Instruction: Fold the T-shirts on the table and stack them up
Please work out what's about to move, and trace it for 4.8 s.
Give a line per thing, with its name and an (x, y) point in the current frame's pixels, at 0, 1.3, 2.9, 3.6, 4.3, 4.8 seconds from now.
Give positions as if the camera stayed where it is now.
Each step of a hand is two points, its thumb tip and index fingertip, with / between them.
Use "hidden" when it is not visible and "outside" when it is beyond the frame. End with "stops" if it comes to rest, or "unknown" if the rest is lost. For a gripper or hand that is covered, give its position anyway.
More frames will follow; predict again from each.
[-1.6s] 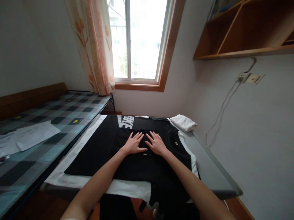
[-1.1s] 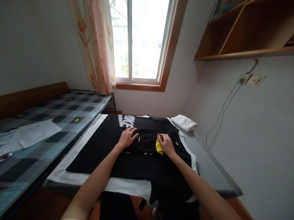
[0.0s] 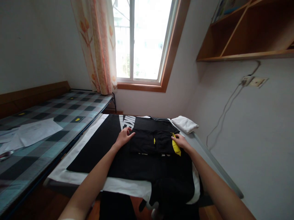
black T-shirt with yellow and white print: (154, 142) (141, 140) (156, 140) (178, 133) (184, 126) (187, 122)
left hand: (135, 133)/(132, 133) (137, 137)/(139, 131) (142, 141)/(143, 139) (142, 143)/(144, 141) stops

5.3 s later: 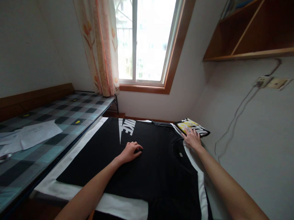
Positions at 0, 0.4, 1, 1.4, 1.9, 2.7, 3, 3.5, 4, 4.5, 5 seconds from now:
black T-shirt with white Nike logo: (143, 159) (143, 159) (139, 156) (137, 149) (138, 140) (137, 141) (138, 140) (135, 138) (135, 138) (134, 137) (132, 134)
white T-shirt: (122, 205) (122, 205) (116, 203) (118, 185) (127, 164) (126, 164) (127, 164) (125, 158) (151, 171) stops
plain black T-shirt: hidden hidden hidden (137, 206) (138, 189) (138, 193) (138, 191) (135, 188) stops
left hand: (141, 152)/(143, 150) (136, 148)/(137, 143) (109, 147)/(107, 138) (109, 140)/(106, 133) (114, 131)/(111, 126) (114, 134)/(111, 129) unknown
right hand: (183, 133)/(185, 128) (166, 148)/(167, 141) (163, 151)/(165, 143) (158, 142)/(160, 135) (158, 134)/(160, 129) (162, 139)/(164, 134) (160, 139)/(163, 134) (157, 134)/(159, 129) (167, 140)/(164, 136) (170, 141)/(166, 140) (174, 137)/(170, 138)

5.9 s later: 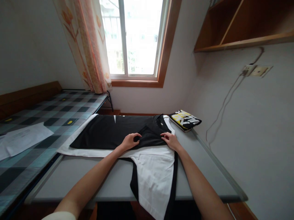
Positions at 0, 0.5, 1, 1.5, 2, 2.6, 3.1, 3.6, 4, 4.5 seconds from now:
black T-shirt with white Nike logo: (127, 130) (126, 130) (128, 132) (128, 132) (128, 132) (130, 136) (131, 139) (130, 139) (130, 138) (131, 129)
white T-shirt: (148, 163) (148, 163) (148, 163) (148, 163) (148, 163) (151, 167) (151, 171) stops
plain black T-shirt: (134, 181) (134, 181) (134, 181) (134, 181) (134, 181) (139, 191) (142, 195) stops
left hand: (139, 141)/(141, 138) (145, 146)/(148, 140) (122, 131)/(120, 125) (122, 131)/(119, 125) (96, 130)/(94, 126) (98, 138)/(97, 131) (93, 151)/(91, 150) (71, 162)/(77, 159) (72, 152)/(75, 150) (91, 124)/(90, 124)
right hand: (162, 137)/(161, 136) (150, 141)/(149, 135) (157, 136)/(158, 129) (158, 136)/(159, 130) (168, 131)/(172, 131) (174, 138)/(178, 136) (176, 147)/(175, 143) (181, 157)/(173, 154) (180, 154)/(175, 154) (171, 131)/(168, 130)

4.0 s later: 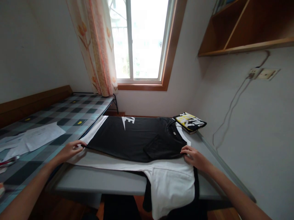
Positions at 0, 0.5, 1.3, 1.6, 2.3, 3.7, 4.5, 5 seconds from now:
black T-shirt with white Nike logo: (136, 138) (136, 129) (138, 130) (138, 129) (138, 129) (139, 136) (143, 143) (142, 145)
white T-shirt: (156, 170) (156, 170) (156, 170) (156, 170) (137, 157) (135, 175) (140, 168) (140, 168)
left hand: (84, 148)/(86, 147) (100, 124)/(99, 124) (101, 126)/(101, 125) (112, 130)/(112, 126) (107, 140)/(104, 128) (107, 146)/(106, 139) (127, 132)/(127, 131) (127, 132)/(127, 131)
right hand: (185, 155)/(180, 154) (176, 132)/(173, 132) (177, 133)/(177, 133) (162, 137)/(162, 135) (173, 142)/(182, 132) (171, 154)/(171, 149) (164, 116)/(164, 118) (160, 116)/(163, 117)

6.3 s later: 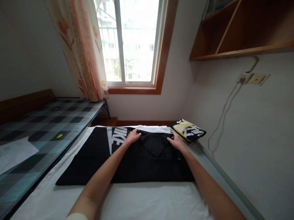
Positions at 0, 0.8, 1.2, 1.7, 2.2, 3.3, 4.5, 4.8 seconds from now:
left hand: (141, 134)/(140, 131) (146, 130)/(146, 129) (144, 131)/(146, 128) (145, 131)/(146, 129) (144, 130)/(145, 126) (151, 137)/(153, 133) (125, 129)/(126, 128) (106, 130)/(107, 128)
right hand: (168, 138)/(170, 132) (168, 131)/(168, 131) (168, 133)/(167, 131) (168, 132)/(167, 130) (169, 134)/(167, 131) (159, 136)/(157, 134) (163, 134)/(163, 131) (164, 134)/(164, 130)

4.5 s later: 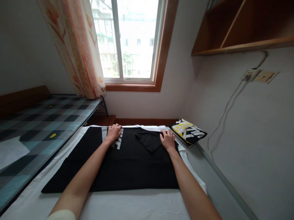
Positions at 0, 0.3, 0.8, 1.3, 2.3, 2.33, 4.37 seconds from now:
black T-shirt with white Nike logo: (129, 158) (129, 157) (128, 156) (125, 164) (124, 164) (124, 164) (126, 162)
left hand: (122, 129)/(122, 128) (101, 130)/(102, 128) (84, 132)/(87, 131) (67, 154)/(71, 154) (66, 166)/(72, 160) (67, 166)/(73, 161) unknown
right hand: (161, 134)/(161, 131) (163, 134)/(162, 131) (166, 134)/(165, 133) (177, 155)/(174, 154) (179, 160)/(174, 157) (179, 160)/(174, 157) (153, 154)/(153, 145)

